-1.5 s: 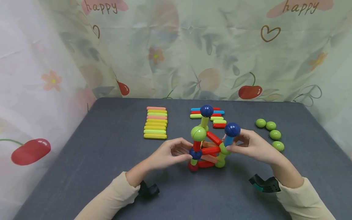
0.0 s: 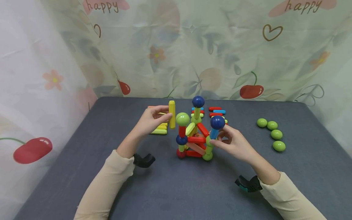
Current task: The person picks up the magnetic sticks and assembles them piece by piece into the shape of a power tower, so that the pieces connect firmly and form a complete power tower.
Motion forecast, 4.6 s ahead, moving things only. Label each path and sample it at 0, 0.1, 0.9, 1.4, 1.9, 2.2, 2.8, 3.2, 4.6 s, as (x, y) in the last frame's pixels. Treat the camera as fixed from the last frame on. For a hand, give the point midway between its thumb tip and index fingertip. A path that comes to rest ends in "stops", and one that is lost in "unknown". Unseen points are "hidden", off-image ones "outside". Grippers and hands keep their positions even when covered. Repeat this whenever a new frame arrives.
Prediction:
long yellow stick: (172, 114) (177, 110) (188, 116) (190, 119) (191, 121) (189, 122) (193, 131) stops
long lime-green stick: (157, 132) (157, 132) (157, 132) (157, 132) (157, 132) (157, 132) (157, 132) (158, 131) (195, 110)
left hand: (172, 113) (176, 110) (185, 116) (187, 117) (188, 118) (188, 125) (178, 130) (162, 132) (191, 112)

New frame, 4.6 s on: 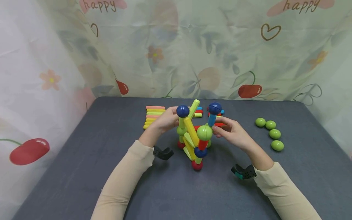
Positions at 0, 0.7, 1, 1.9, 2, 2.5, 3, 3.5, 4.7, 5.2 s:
long yellow stick: (191, 131) (191, 132) (191, 132) (189, 134) (191, 133) (211, 130) hidden hidden hidden hidden
long lime-green stick: (193, 110) (198, 115) (198, 115) (192, 116) (189, 115) (187, 128) (192, 135) stops
long yellow stick: (147, 127) (147, 127) (147, 127) (147, 127) (147, 127) (147, 127) (147, 127) (157, 128) (195, 111) (200, 116)
left hand: (189, 112) (195, 117) (195, 117) (187, 119) (184, 121) (189, 134) (190, 137) (161, 126) (189, 115) (194, 119)
right hand: (210, 124) (208, 122) (207, 122) (201, 146) (204, 144) (214, 128) stops

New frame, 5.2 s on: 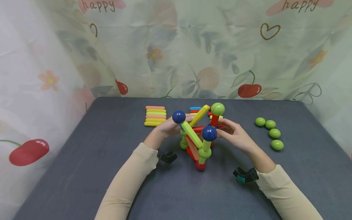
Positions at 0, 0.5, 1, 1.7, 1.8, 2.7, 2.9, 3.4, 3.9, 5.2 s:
magnetic stick-and-ball tower: (199, 138) (198, 138) (198, 138) (198, 138) (198, 138) (193, 140) (191, 141) (191, 141) (191, 141) (195, 141)
long lime-green stick: (192, 134) (191, 135) (191, 134) (191, 134) (191, 134) (184, 133) (183, 132) (182, 132) (183, 131) (186, 131)
long yellow stick: (199, 116) (200, 117) (199, 117) (200, 117) (200, 117) (196, 121) (194, 123) (194, 125) (195, 125) (197, 126)
short red stick: hidden hidden hidden hidden hidden hidden hidden hidden (218, 125) (199, 113)
left hand: (193, 118) (195, 119) (196, 120) (184, 121) (184, 123) (180, 127) (178, 127) (178, 127) (178, 127) (182, 126)
right hand: (213, 125) (213, 121) (212, 121) (211, 119) (212, 119) (208, 129) (207, 131) (211, 127) (218, 125) (199, 115)

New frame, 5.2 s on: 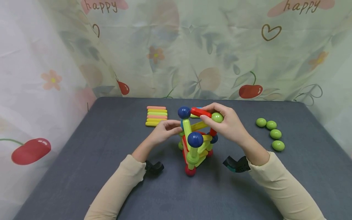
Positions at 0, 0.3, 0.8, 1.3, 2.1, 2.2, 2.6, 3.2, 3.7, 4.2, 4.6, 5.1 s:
magnetic stick-and-ball tower: (196, 141) (196, 141) (181, 135) (177, 134) (179, 134) (181, 134) (192, 137) (195, 138) (194, 137) (193, 137) (184, 135) (182, 134)
long yellow stick: (207, 138) (207, 138) (191, 128) (188, 126) (190, 126) (191, 126) (200, 128) (202, 129) (202, 129) (201, 129) hidden hidden
long lime-green stick: (188, 131) (187, 131) (172, 129) (169, 128) (170, 128) (173, 130) (189, 137) (193, 138) (193, 138) (191, 137) (181, 134) (180, 133)
long yellow stick: (199, 126) (198, 126) (181, 119) (178, 117) (179, 117) (181, 117) (191, 121) (193, 122) (193, 122) (192, 122) (184, 119) (182, 118)
short red stick: (201, 113) (200, 115) (180, 110) (176, 108) (177, 108) (179, 109) (189, 113) (191, 115) (191, 114) (191, 114) (182, 111) (180, 111)
short lime-green stick: (194, 116) (194, 116) (194, 116) (198, 116) (212, 106) (216, 104) (215, 114) (211, 118) (209, 119) (207, 120) (196, 117) (194, 117)
left hand: (183, 126) (183, 126) (167, 124) (164, 123) (165, 124) (167, 125) (176, 134) (178, 138) (178, 138) (177, 137) (170, 132) (168, 131)
right hand: (201, 116) (201, 115) (205, 113) (197, 117) (211, 108) (214, 108) (218, 119) (209, 125) (206, 127) (210, 121) (206, 113) (198, 111)

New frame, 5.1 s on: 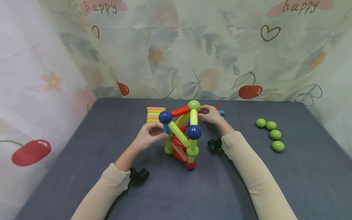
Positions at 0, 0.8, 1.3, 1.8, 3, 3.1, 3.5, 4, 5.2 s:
magnetic stick-and-ball tower: (182, 134) (182, 135) (195, 135) (198, 136) (186, 135) (186, 135) (186, 135) (188, 135) (191, 135)
long lime-green stick: (179, 134) (179, 134) (195, 136) (198, 137) (183, 135) (183, 135) (183, 135) (185, 134) (187, 133)
long yellow stick: (182, 119) (182, 120) (190, 121) hidden (188, 117) (188, 117) (188, 117) (192, 116) (194, 117)
short red stick: (180, 111) (180, 112) (189, 114) (191, 115) (184, 111) (184, 111) (185, 111) (188, 110) (191, 110)
short lime-green stick: (194, 117) (194, 117) (204, 116) (206, 114) (199, 117) (199, 117) (199, 117) (202, 117) (204, 117)
short red stick: (199, 112) (204, 110) (208, 106) (200, 126) (184, 124) (184, 124) (184, 124) (187, 123) (189, 123)
short lime-green stick: (220, 122) (220, 122) (220, 122) hidden (219, 122) (219, 122) (220, 125) (215, 101) (208, 95)
left hand: (168, 132) (169, 132) (179, 138) (182, 140) (172, 133) (171, 132) (171, 131) (174, 130) (176, 129)
right hand: (198, 112) (204, 110) (211, 109) (204, 128) (218, 120) (218, 122) (218, 125) (213, 103) (215, 118)

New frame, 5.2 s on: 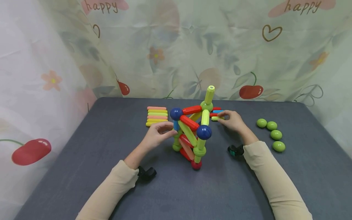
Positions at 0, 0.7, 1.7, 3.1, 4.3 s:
magnetic stick-and-ball tower: (191, 134) (191, 135) (191, 135) (201, 132) (212, 137)
long lime-green stick: (188, 133) (187, 134) (188, 133) (200, 132) hidden
long yellow stick: (195, 117) (195, 117) (195, 116) (200, 113) (202, 126)
short red stick: (192, 110) (192, 110) (192, 110) (198, 109) (205, 117)
short lime-green stick: (205, 117) (205, 117) hidden (212, 113) hidden
short red stick: (190, 123) (190, 123) (189, 123) (202, 122) hidden
short lime-green stick: (217, 119) (221, 104) (206, 119) (224, 113) (242, 103)
short red stick: (215, 115) (215, 115) (215, 115) (233, 101) (212, 120)
left hand: (177, 129) (177, 129) (177, 129) (185, 134) (202, 150)
right hand: (216, 118) (217, 110) (218, 104) (229, 99) (210, 120)

